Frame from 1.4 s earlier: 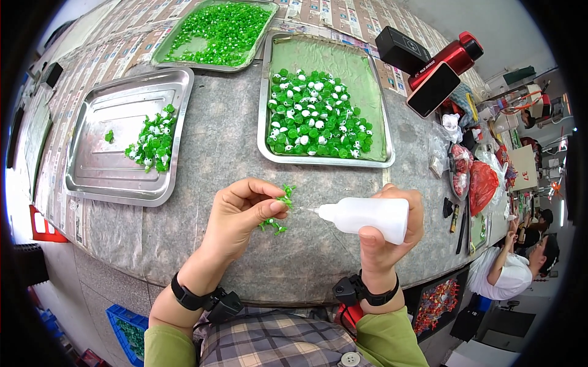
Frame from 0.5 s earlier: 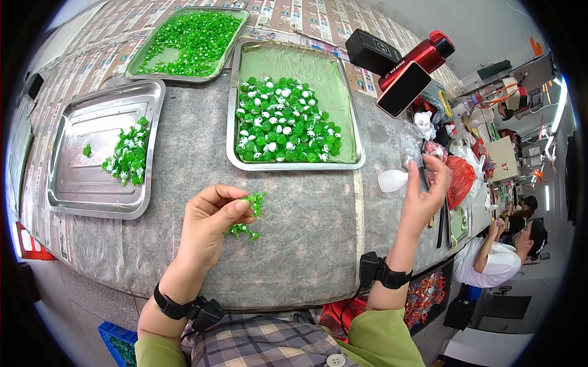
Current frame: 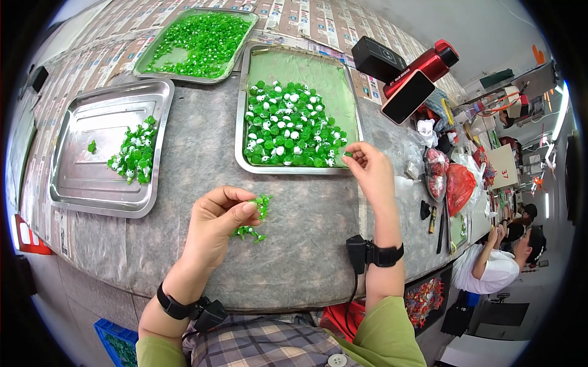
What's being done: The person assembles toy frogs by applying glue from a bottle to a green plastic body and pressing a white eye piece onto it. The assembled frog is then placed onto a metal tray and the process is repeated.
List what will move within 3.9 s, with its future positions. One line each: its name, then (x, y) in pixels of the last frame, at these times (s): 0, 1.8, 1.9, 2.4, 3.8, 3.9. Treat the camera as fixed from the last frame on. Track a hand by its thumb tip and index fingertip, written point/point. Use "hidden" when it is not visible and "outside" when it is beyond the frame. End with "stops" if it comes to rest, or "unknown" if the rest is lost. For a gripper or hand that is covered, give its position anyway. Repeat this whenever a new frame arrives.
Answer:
white plastic glue bottle: (395, 186) (395, 186) (395, 186) (395, 186) (414, 179) (415, 178)
green plastic frog body: (259, 204) (270, 219) (269, 217) hidden hidden hidden
green and white frog head: (348, 154) (279, 218) (277, 215) hidden hidden hidden
green plastic frog body: hidden hidden hidden (263, 234) (263, 206) (263, 208)
left hand: (250, 204)/(250, 198) (268, 225)/(264, 218) (266, 223)/(262, 215) (182, 167)/(171, 151) (252, 205)/(256, 199) (252, 206)/(256, 201)
right hand: (347, 162)/(351, 157) (284, 219)/(273, 207) (283, 217)/(271, 205) (261, 240)/(268, 229) (407, 183)/(410, 172) (415, 182)/(414, 167)

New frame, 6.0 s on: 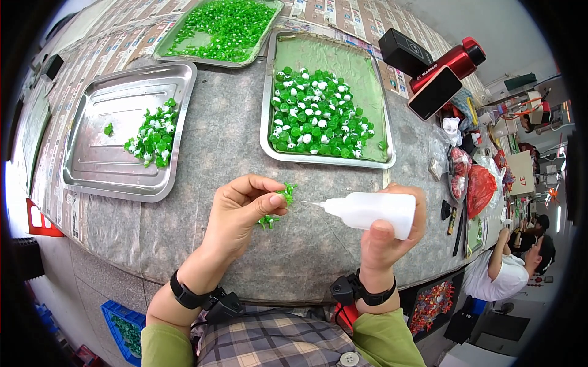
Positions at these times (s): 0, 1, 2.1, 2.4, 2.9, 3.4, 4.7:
white plastic glue bottle: (372, 212) hidden (431, 188) stops
green plastic frog body: hidden (284, 192) (290, 200) (293, 208) (292, 206) hidden hidden
green and white frog head: (382, 145) (387, 145) (301, 201) (303, 207) (302, 204) hidden hidden
right hand: (384, 227)/(393, 194) (387, 149)/(392, 142) (304, 210)/(303, 195) (307, 213)/(301, 193) (307, 206)/(298, 191) (295, 194)/(293, 186) (325, 203)/(331, 192)

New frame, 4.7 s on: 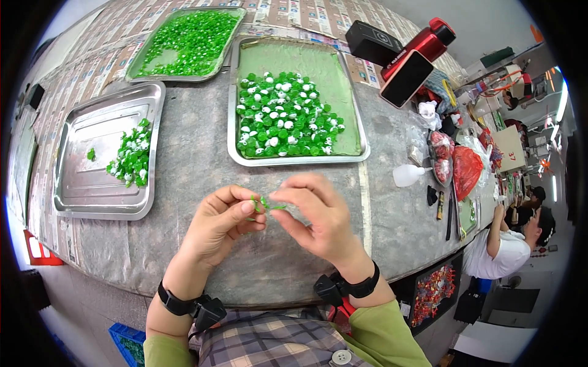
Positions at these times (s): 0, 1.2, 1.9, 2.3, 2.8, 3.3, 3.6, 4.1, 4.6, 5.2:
white plastic glue bottle: (408, 174) (366, 203) (328, 213) (334, 207) (335, 210) (407, 160) (401, 172) (399, 173) stops
green plastic frog body: (258, 201) (256, 202) (259, 202) (259, 202) (255, 202) (248, 200) (247, 198) (246, 197) (252, 202) (260, 202)
green and white frog head: hidden hidden hidden hidden hidden hidden hidden (342, 137) (305, 180) (272, 202)
left hand: (246, 202)/(254, 199) (244, 201)/(250, 196) (245, 202)/(253, 200) (245, 202)/(252, 201) (246, 202)/(248, 192) (244, 201)/(246, 192) (242, 199)/(242, 191) (239, 198)/(241, 190) (246, 203)/(247, 194) (251, 203)/(252, 196)
right hand: (292, 203)/(296, 192) (365, 231)/(388, 179) (305, 236)/(346, 192) (318, 227)/(356, 186) (320, 231)/(353, 190) (405, 167)/(416, 155) (398, 170)/(407, 160) (351, 143)/(354, 133) (311, 182)/(311, 166) (281, 209)/(279, 194)

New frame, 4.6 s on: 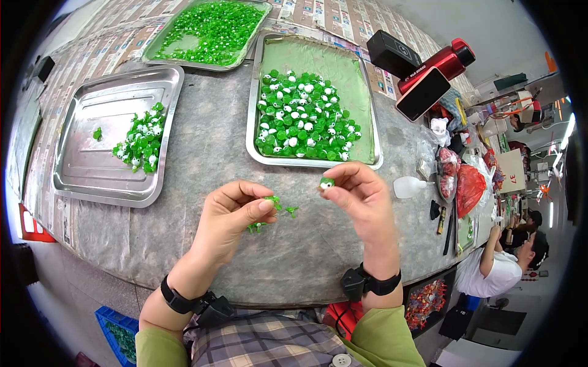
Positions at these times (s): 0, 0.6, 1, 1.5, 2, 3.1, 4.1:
green plastic frog body: (272, 201) (279, 201) (278, 204) (282, 212) (287, 218) hidden hidden
green and white frog head: (326, 184) (292, 203) (288, 205) (290, 210) (296, 218) hidden hidden
left hand: (266, 201)/(267, 192) (270, 202)/(271, 195) (271, 205)/(272, 196) (278, 216)/(278, 209) (283, 222)/(282, 214) (150, 146)/(138, 135) (287, 230)/(297, 214)
right hand: (332, 187)/(334, 171) (300, 211)/(299, 196) (298, 211)/(296, 196) (297, 216)/(292, 200) (302, 218)/(292, 204) (304, 206)/(309, 193) (294, 221)/(291, 214)

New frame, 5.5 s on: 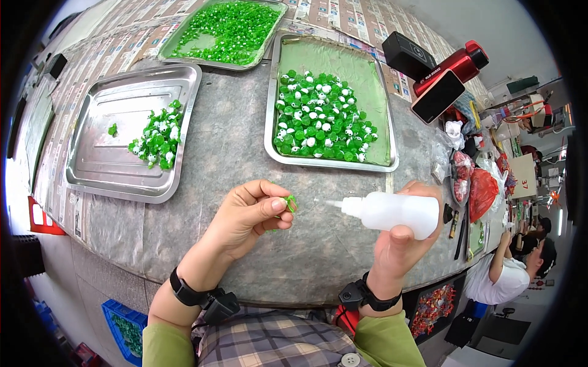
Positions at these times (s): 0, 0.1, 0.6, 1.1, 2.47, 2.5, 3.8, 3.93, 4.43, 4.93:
white plastic glue bottle: (393, 213) (385, 220) (371, 225) (376, 217) (421, 189) stops
green plastic frog body: (289, 203) (290, 202) (293, 205) (293, 202) (285, 196) (285, 197) (294, 201) (294, 204) (295, 213) (296, 213)
green and white frog head: hidden hidden hidden hidden hidden hidden (312, 202) (309, 205) (306, 213) (306, 212)
left hand: (278, 199)/(284, 195) (278, 199)/(283, 196) (281, 201)/(286, 199) (280, 200)/(284, 203) (279, 196)/(280, 187) (279, 195)/(280, 188) (285, 200)/(287, 194) (286, 202)/(287, 195) (293, 218)/(291, 211) (295, 219)/(292, 212)
right hand: (394, 238)/(411, 194) (378, 247)/(406, 199) (349, 244)/(387, 205) (363, 237)/(395, 200) (420, 188)/(429, 175) (420, 188)/(429, 176) (314, 212)/(313, 194) (314, 214)/(314, 197) (312, 217)/(306, 198) (310, 214)/(301, 201)

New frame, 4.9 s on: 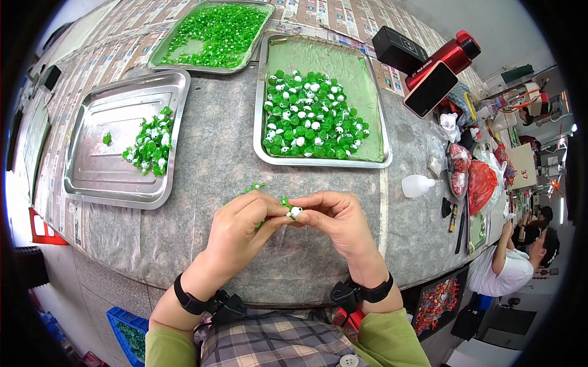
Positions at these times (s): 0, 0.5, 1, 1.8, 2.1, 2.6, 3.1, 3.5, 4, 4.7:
white plastic glue bottle: (417, 185) (417, 185) (417, 185) (415, 187) (429, 183) (355, 215) (345, 215) (357, 210) (355, 214) (419, 171)
green plastic frog body: hidden hidden hidden (269, 187) (276, 195) (281, 197) (282, 197) (283, 197) (279, 196) (274, 194)
left hand: (286, 219)/(282, 213) (272, 210)/(267, 203) (246, 183)/(238, 174) (266, 189)/(262, 183) (268, 194)/(271, 188) (269, 196)/(277, 193) unknown
right hand: (301, 214)/(292, 202) (310, 206)/(301, 192) (303, 194)/(304, 189) (407, 188)/(417, 178) (428, 187)/(427, 174) (340, 240)/(383, 191) (323, 234)/(366, 193) (334, 229)/(379, 188) (339, 231)/(376, 194) (416, 174)/(430, 161)

